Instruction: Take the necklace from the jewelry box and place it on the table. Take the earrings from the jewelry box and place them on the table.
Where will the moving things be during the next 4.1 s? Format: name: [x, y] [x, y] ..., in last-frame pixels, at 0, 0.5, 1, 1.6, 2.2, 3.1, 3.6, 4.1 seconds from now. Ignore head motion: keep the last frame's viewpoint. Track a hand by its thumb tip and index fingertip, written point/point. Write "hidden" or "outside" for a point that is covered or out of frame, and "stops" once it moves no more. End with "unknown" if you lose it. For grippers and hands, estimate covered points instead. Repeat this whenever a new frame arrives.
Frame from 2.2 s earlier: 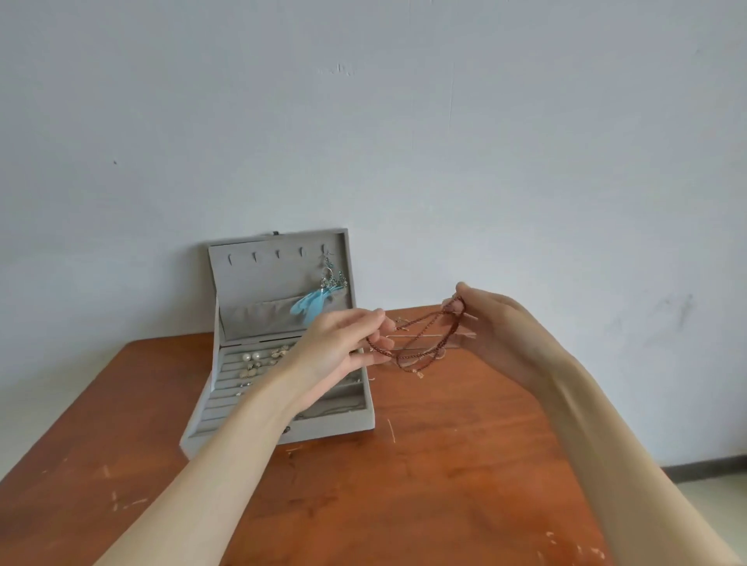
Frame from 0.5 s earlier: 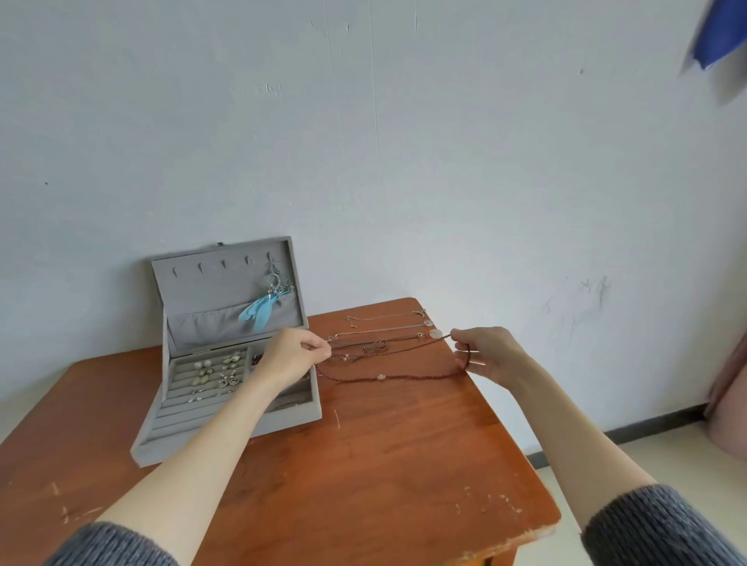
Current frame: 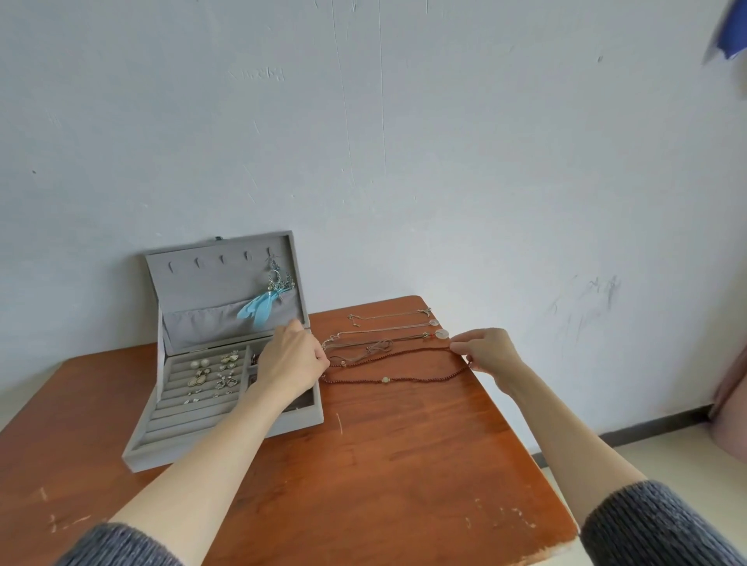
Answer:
blue feather earring: [257, 302] [257, 302] [257, 302] [257, 302] [267, 278] [184, 289] [7, 381] outside
blue feather earring: [268, 300] [268, 300] [268, 300] [268, 300] [278, 277] [229, 272] [99, 381] [21, 422]
left hand: [321, 355]/[325, 362] [320, 353]/[325, 363] [326, 351]/[325, 349] [245, 282]/[255, 280] [264, 248]/[270, 254] [186, 255]/[196, 251] [28, 347]/[27, 340] [17, 367]/[11, 373]
right hand: [453, 349]/[448, 345] [459, 352]/[444, 350] [443, 338]/[433, 337] [307, 283]/[303, 286] [286, 256]/[283, 259] [234, 239]/[232, 244] [85, 345]/[86, 334] [33, 375]/[26, 372]

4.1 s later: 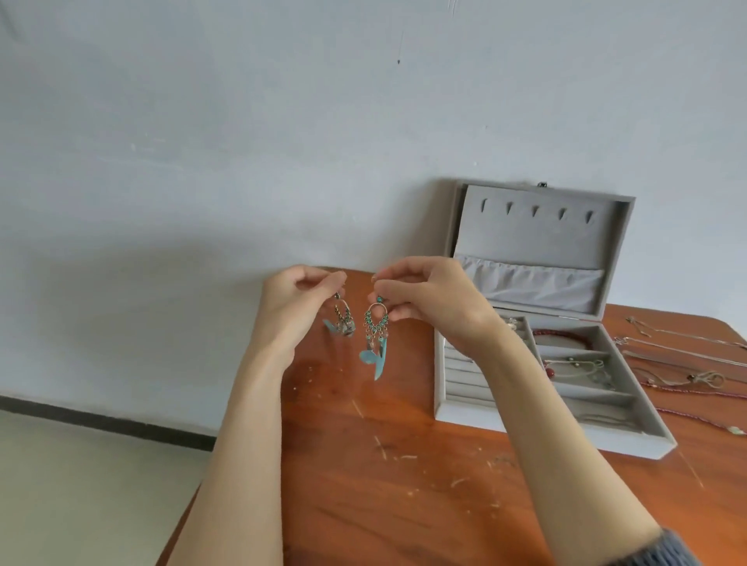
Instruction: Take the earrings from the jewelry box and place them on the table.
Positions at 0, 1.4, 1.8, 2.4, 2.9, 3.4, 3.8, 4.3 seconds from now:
blue feather earring: [341, 321] [317, 349] stops
blue feather earring: [376, 338] [368, 371] stops
pearl stud earring: [470, 320] [470, 320] [470, 320] [471, 323] [395, 321] [398, 332] [389, 331] [386, 329]
pearl stud earring: [480, 321] [480, 321] [480, 321] [477, 324] [409, 320] [407, 334] [405, 332] [401, 331]
left hand: [344, 273]/[342, 277] [329, 289]/[328, 286] [452, 284]/[459, 277] [477, 312]/[476, 306] [396, 321]/[401, 313] [398, 326]/[403, 317] [388, 324]/[395, 315] [388, 322]/[389, 315]
right hand: [375, 289]/[374, 285] [381, 300]/[378, 294] [493, 303]/[482, 305] [479, 314]/[472, 312] [410, 306]/[410, 304] [408, 320]/[400, 317] [404, 317]/[394, 314] [400, 316]/[394, 313]

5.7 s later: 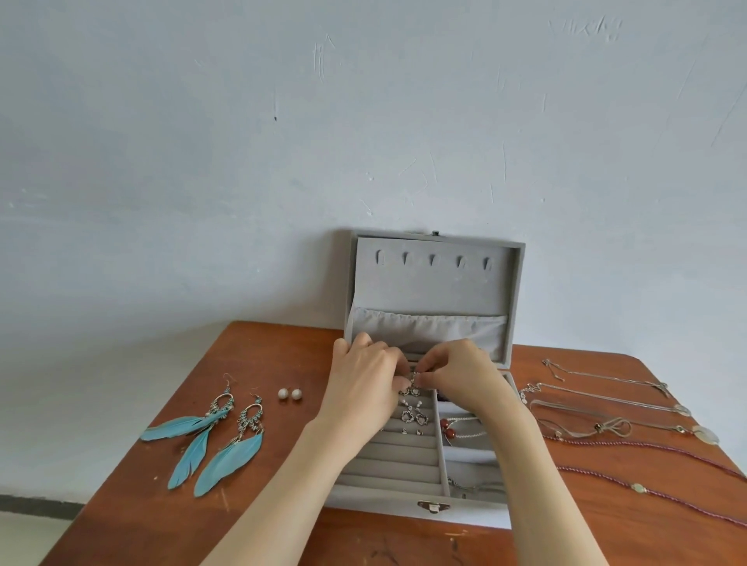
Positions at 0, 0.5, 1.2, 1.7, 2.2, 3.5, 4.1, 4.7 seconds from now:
gold cluster earring: [410, 376] [352, 340] [313, 399] stops
gold cluster earring: [417, 376] [381, 365] [323, 396] [323, 393] stops
cream oval drop earring: [372, 397] [372, 397] [372, 397] [372, 397] [372, 397] [354, 374] [265, 430] [278, 421]
cream oval drop earring: [382, 398] [382, 398] [382, 398] [382, 398] [382, 398] [363, 389] [276, 436] [289, 424]
left hand: [415, 365]/[412, 354] [355, 337]/[357, 334] [320, 380]/[328, 384] [320, 383]/[325, 384] [339, 324]/[337, 312] [348, 358]/[348, 361] [265, 408]/[264, 419] [280, 385]/[280, 387]
right hand: [416, 379]/[415, 375] [381, 361]/[383, 363] [329, 375]/[321, 376] [332, 373]/[321, 372] [389, 322]/[382, 336] [363, 365]/[359, 371] [277, 409]/[272, 413] [285, 389]/[290, 386]

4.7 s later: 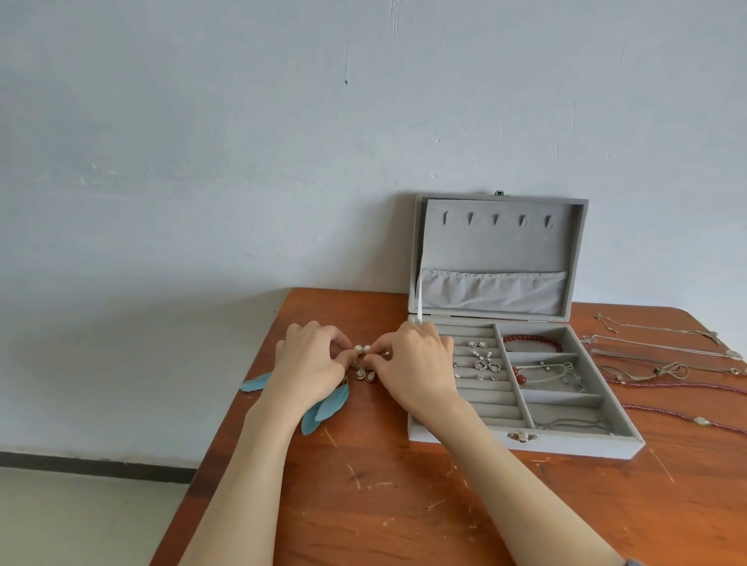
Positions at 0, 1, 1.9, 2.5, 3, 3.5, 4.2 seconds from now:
small metallic earring: [472, 343] [474, 343] [403, 346] [387, 368] [390, 370] hidden hidden
small metallic earring: [482, 344] [485, 344] [425, 343] [394, 368] [398, 372] hidden hidden
left hand: [357, 341]/[355, 343] [479, 331]/[491, 317] [397, 340]/[403, 340] [391, 357]/[393, 355] [391, 324]/[392, 316] [454, 355]/[459, 350] [482, 347]/[482, 341]
right hand: [364, 344]/[364, 343] [489, 337]/[472, 326] [421, 331]/[418, 333] [395, 352]/[389, 347] [454, 321]/[444, 325] [485, 342]/[470, 334] [494, 350]/[484, 350]

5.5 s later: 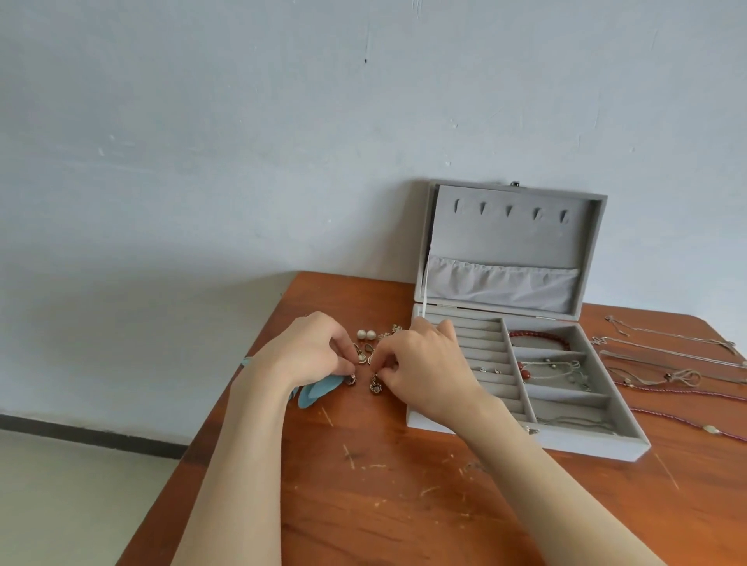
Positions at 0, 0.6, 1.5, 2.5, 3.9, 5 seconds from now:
tiny stud earring: hidden hidden [453, 355] [393, 363] hidden hidden
tiny stud earring: hidden hidden [461, 358] [399, 365] hidden hidden
left hand: [358, 366]/[363, 360] [458, 340]/[465, 325] [448, 337]/[448, 343] [392, 355]/[397, 359] [465, 354]/[460, 346] [467, 354]/[468, 338]
right hand: [379, 353]/[363, 357] [484, 341]/[469, 340] [458, 341]/[453, 342] [401, 351]/[399, 343] [462, 355]/[456, 355] [457, 357]/[458, 355]

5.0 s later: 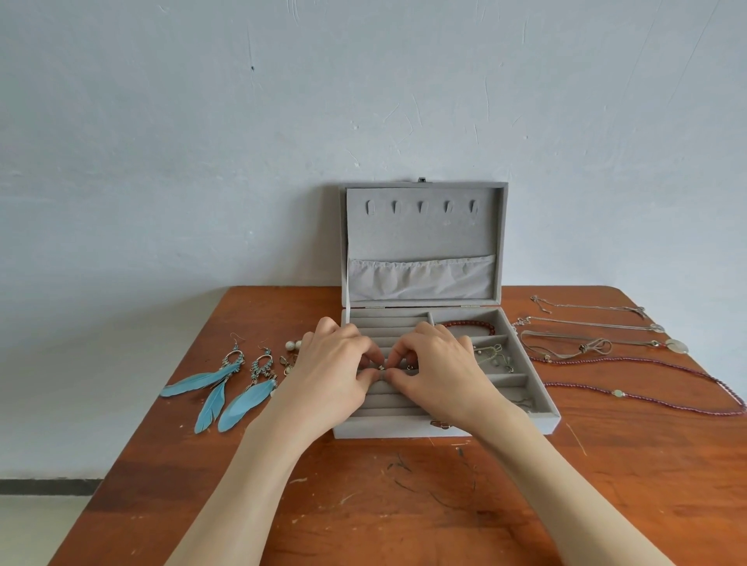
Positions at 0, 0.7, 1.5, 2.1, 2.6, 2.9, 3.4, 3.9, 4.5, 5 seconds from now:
small silver stud earring: [381, 368] [382, 370] [277, 393] [268, 420] [268, 419] [268, 418] [268, 418] [268, 418] hidden hidden
small silver stud earring: [386, 369] [403, 362] [301, 391] [278, 420] [280, 420] [281, 420] [281, 420] [281, 420] hidden hidden
small crystal stud earring: hidden hidden [408, 368] [408, 368] [409, 368] [410, 368] [411, 367] [407, 371] [367, 353] [302, 406]
small crystal stud earring: hidden hidden [420, 367] [420, 367] [419, 367] [419, 366] [419, 366] [419, 370] [415, 363] [315, 403]
left hand: [389, 353]/[392, 336] [394, 354]/[389, 347] [285, 388]/[278, 393] [276, 410]/[273, 411] [335, 352]/[340, 353] [422, 353]/[425, 343] [422, 351]/[415, 344] [412, 353]/[408, 348] [367, 342]/[371, 344] [302, 392]/[299, 393]
right hand: [378, 357]/[382, 355] [403, 346]/[399, 353] [296, 378]/[296, 380] [276, 420]/[273, 427] [408, 341]/[398, 345] [424, 360]/[405, 347] [417, 351]/[417, 353] [418, 355]/[422, 359] [418, 364]/[418, 367] [315, 385]/[312, 384]

